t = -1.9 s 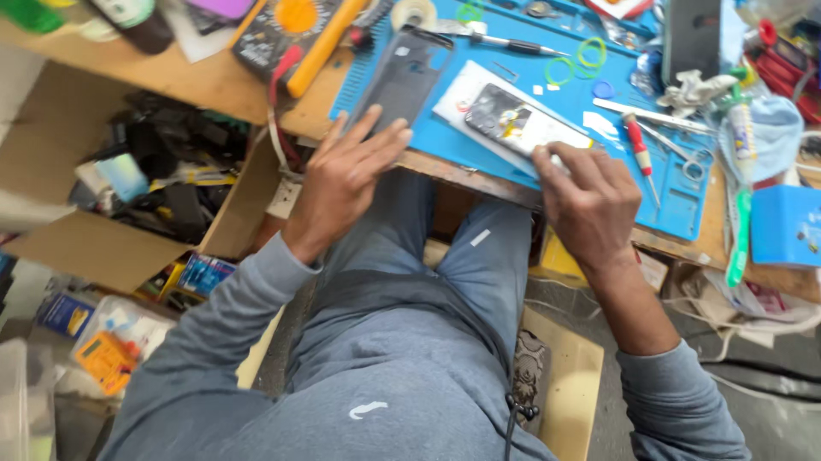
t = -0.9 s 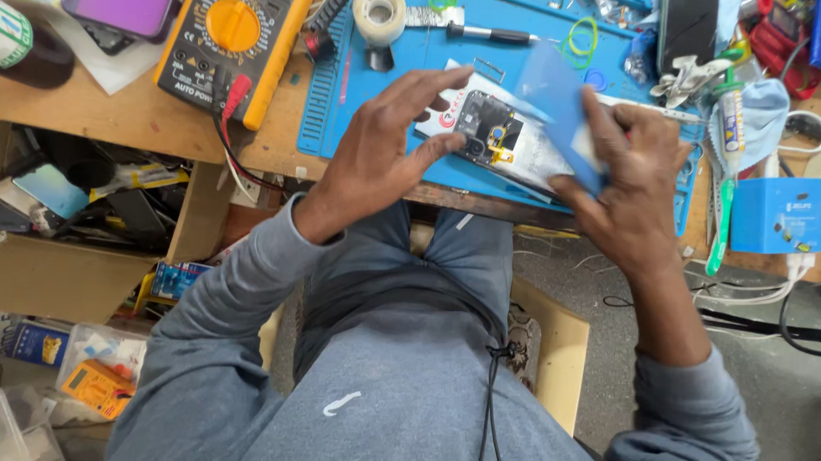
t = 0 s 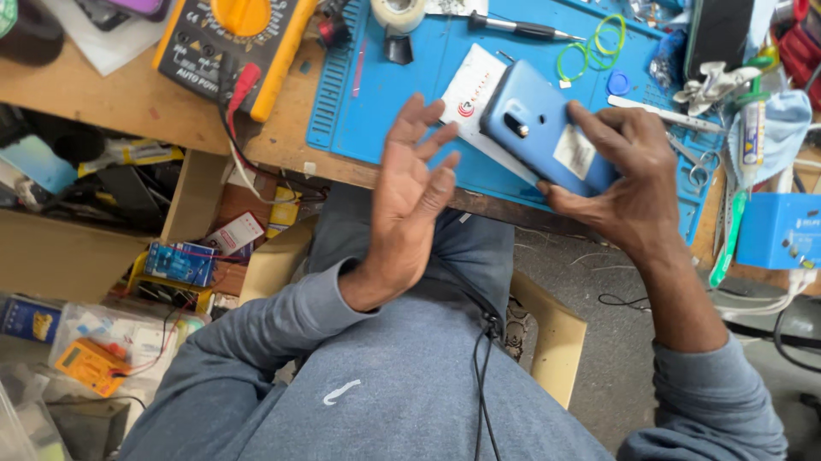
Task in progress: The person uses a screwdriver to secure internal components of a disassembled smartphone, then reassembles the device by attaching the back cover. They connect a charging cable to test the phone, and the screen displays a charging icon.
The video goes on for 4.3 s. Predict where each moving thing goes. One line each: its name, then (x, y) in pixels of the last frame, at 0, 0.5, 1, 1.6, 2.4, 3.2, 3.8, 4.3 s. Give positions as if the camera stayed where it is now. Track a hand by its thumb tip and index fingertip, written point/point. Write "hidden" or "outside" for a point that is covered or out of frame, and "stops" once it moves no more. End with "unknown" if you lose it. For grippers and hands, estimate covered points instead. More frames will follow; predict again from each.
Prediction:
blue phone back cover: (549, 131) (549, 105) (546, 117) (529, 124) (520, 129) (517, 120) (528, 111) (542, 121)
smartphone with black screen: (522, 131) (511, 114) (516, 130) (516, 131) (514, 134) (513, 128) (529, 122) (557, 146)
left hand: (464, 173)/(429, 100) (538, 153)/(499, 35) (527, 146)/(505, 35) (498, 111)/(499, 51) (495, 114)/(483, 52) (478, 71)/(495, 51) (476, 44)/(494, 63) (487, 93)/(483, 37)
right hand: (546, 188)/(571, 110) (541, 178)/(572, 94) (530, 191)/(568, 105) (497, 202)/(556, 115) (543, 187)/(545, 150) (561, 182)/(558, 164) (572, 184)/(574, 159) (586, 159)/(589, 140)

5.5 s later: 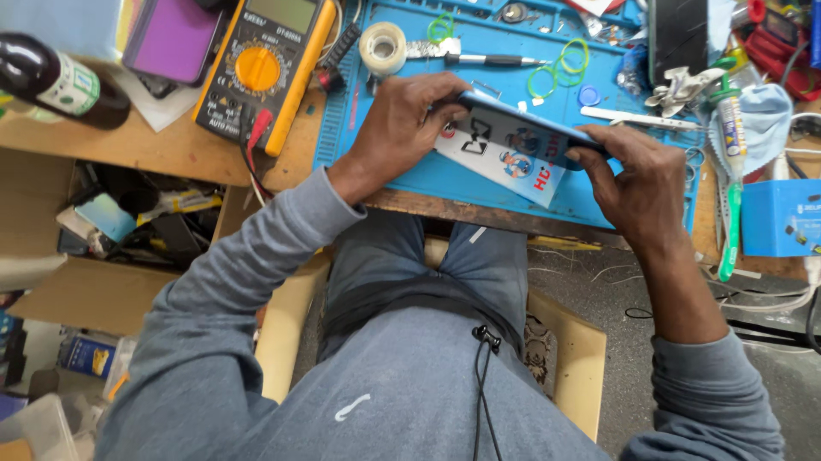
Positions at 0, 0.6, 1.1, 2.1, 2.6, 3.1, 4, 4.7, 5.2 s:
blue phone back cover: (529, 118) (559, 85) (532, 139) (486, 163) (451, 131) (416, 106) hidden hidden hidden
smartphone with black screen: (523, 133) (552, 92) (526, 148) (485, 169) (451, 134) (412, 132) (453, 151) stops
SIM card tray: (488, 90) (488, 90) (488, 90) (488, 90) (488, 90) (488, 90) (492, 101) (525, 24) (508, 25)
small white SIM card: (522, 105) (522, 105) (522, 105) (522, 105) (522, 105) (522, 105) (569, 114) hidden hidden
left hand: (465, 108)/(468, 86) (538, 90)/(554, 62) (500, 144)/(516, 119) (434, 154)/(455, 135) (393, 134)/(400, 112) (358, 127)/(361, 104) (490, 92)/(492, 80) (519, 19)/(535, 12) (504, 28)/(502, 9)
right hand: (573, 149)/(582, 130) (560, 126)/(586, 79) (553, 160)/(573, 124) (523, 196)/(531, 159) (497, 91)/(498, 81) (523, 125)/(523, 121) (574, 108)/(581, 105) (585, 0)/outside (543, 16)/(544, 6)

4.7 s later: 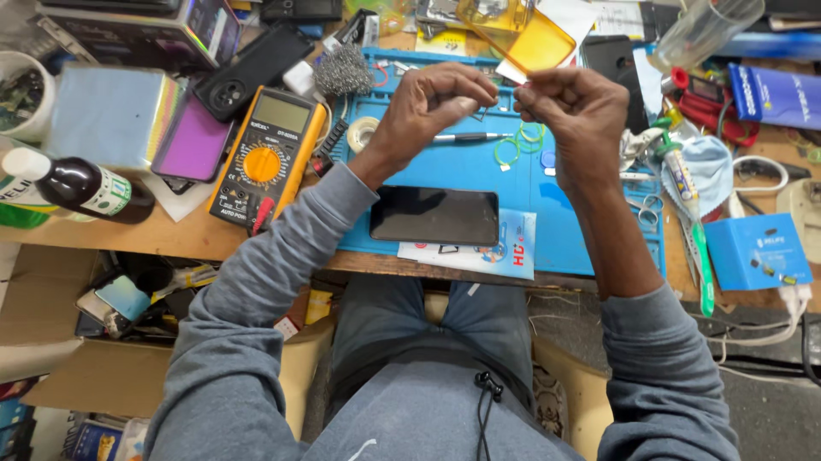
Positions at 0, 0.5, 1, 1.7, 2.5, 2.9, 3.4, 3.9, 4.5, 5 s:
SIM card tray: (481, 111) (472, 109) (473, 118) (471, 120) (468, 128) (466, 130) (464, 132) (465, 125) (471, 128) (473, 133)
small white SIM card: hidden hidden (477, 109) (475, 117) (467, 126) (464, 127) (462, 128) (462, 125) (464, 130) (466, 134)
small white SIM card: (505, 166) (505, 166) (505, 166) (505, 166) (505, 166) (505, 166) (505, 166) (505, 166) (505, 168) (499, 125)
left hand: (476, 108)/(488, 103) (468, 112)/(465, 98) (470, 116)/(468, 107) (465, 120)/(464, 109) (462, 119)/(468, 109) (464, 120)/(467, 112) (464, 121)/(462, 114) (462, 120)/(458, 109) (465, 122)/(460, 114) (466, 126)/(463, 118)
right hand: (527, 90)/(530, 80) (498, 102)/(499, 94) (483, 117)/(484, 104) (486, 123)/(484, 111) (476, 124)/(481, 103) (471, 125)/(475, 106) (466, 128)/(472, 105) (477, 118)/(474, 103) (506, 168)/(510, 163) (504, 120)/(499, 111)

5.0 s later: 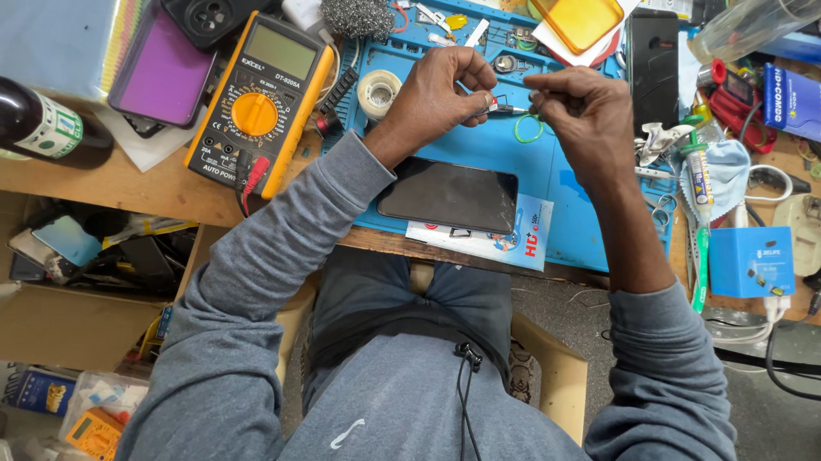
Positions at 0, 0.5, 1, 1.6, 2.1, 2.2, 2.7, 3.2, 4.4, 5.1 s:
smartphone with black screen: (448, 195) (448, 195) (448, 195) (448, 195) (448, 195) (448, 195) (448, 195) (469, 205) (483, 197) (488, 203)
SIM card tray: (498, 104) (498, 102) (496, 102) (499, 100) (491, 102) (490, 104) (529, 135) (578, 170) (564, 156) (546, 168)
small white SIM card: (493, 105) (493, 103) hidden hidden hidden hidden hidden (581, 178) (563, 164) hidden
small white SIM card: (532, 100) (512, 91) (503, 93) (500, 88) (494, 102) (492, 104) (533, 134) (577, 165) hidden hidden
left hand: (491, 95)/(488, 85) (490, 95)/(488, 83) (492, 91)/(489, 78) (500, 96)/(498, 83) (488, 85)/(486, 71) (486, 89)/(483, 73) (429, 168)/(428, 127) (426, 204)/(437, 167) (490, 194)/(497, 168) (493, 199)/(499, 175)
right hand: (536, 95)/(532, 83) (520, 92)/(522, 88) (510, 92)/(509, 91) (507, 91)/(505, 84) (503, 100)/(500, 95) (499, 103)/(498, 100) (536, 144)/(537, 136) (581, 183)/(584, 163) (561, 164)/(573, 136) (541, 177)/(558, 156)

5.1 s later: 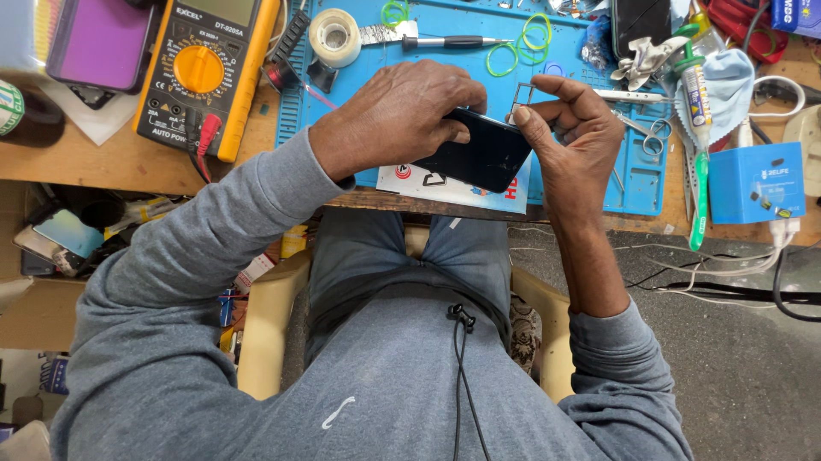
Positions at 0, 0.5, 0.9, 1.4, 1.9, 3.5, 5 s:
blue phone back cover: hidden hidden hidden hidden (297, 150) (615, 317) hidden
smartphone with black screen: (464, 147) (463, 147) (462, 147) (465, 152) (309, 157) (584, 298) (495, 284)
SIM card tray: (521, 100) (514, 105) (508, 117) hidden hidden hidden hidden
left hand: (466, 141)/(470, 113) (467, 141)/(470, 109) (469, 141)/(473, 109) (462, 147)/(465, 118) (284, 88)/(303, 57) (602, 282)/(610, 280) (498, 257)/(514, 254)
right hand: (515, 111)/(533, 85) (511, 116)/(529, 92) (513, 126)/(516, 115) (500, 145)/(507, 128) (629, 270)/(632, 265) (603, 353)/(593, 321) outside

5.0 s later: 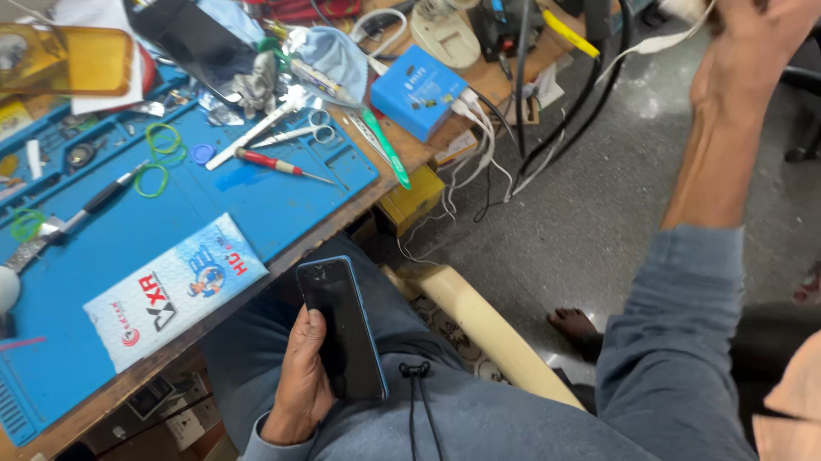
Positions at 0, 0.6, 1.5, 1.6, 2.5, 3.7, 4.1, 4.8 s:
smartphone with black screen: (343, 328) (264, 326) (291, 305) (282, 308) (260, 292) (324, 271) (327, 270) (330, 240)
white multi-head charging cable: (657, 42) (512, 248) (383, 355) (383, 357) (385, 318) (391, 315) (389, 319) (387, 305)
left hand: (316, 309)/(340, 289) (267, 359)/(261, 318) (261, 323)/(266, 292) (257, 334)/(251, 290) (272, 319)/(211, 278) (308, 248)/(293, 231) (316, 236)/(311, 218) (340, 270)/(335, 247)
right hand: outside (509, 218)/(509, 199) (373, 355)/(369, 339) (375, 358)/(369, 341) (367, 318)/(368, 303) (362, 290)/(353, 272) (358, 294)/(354, 275) (364, 279)/(355, 260)

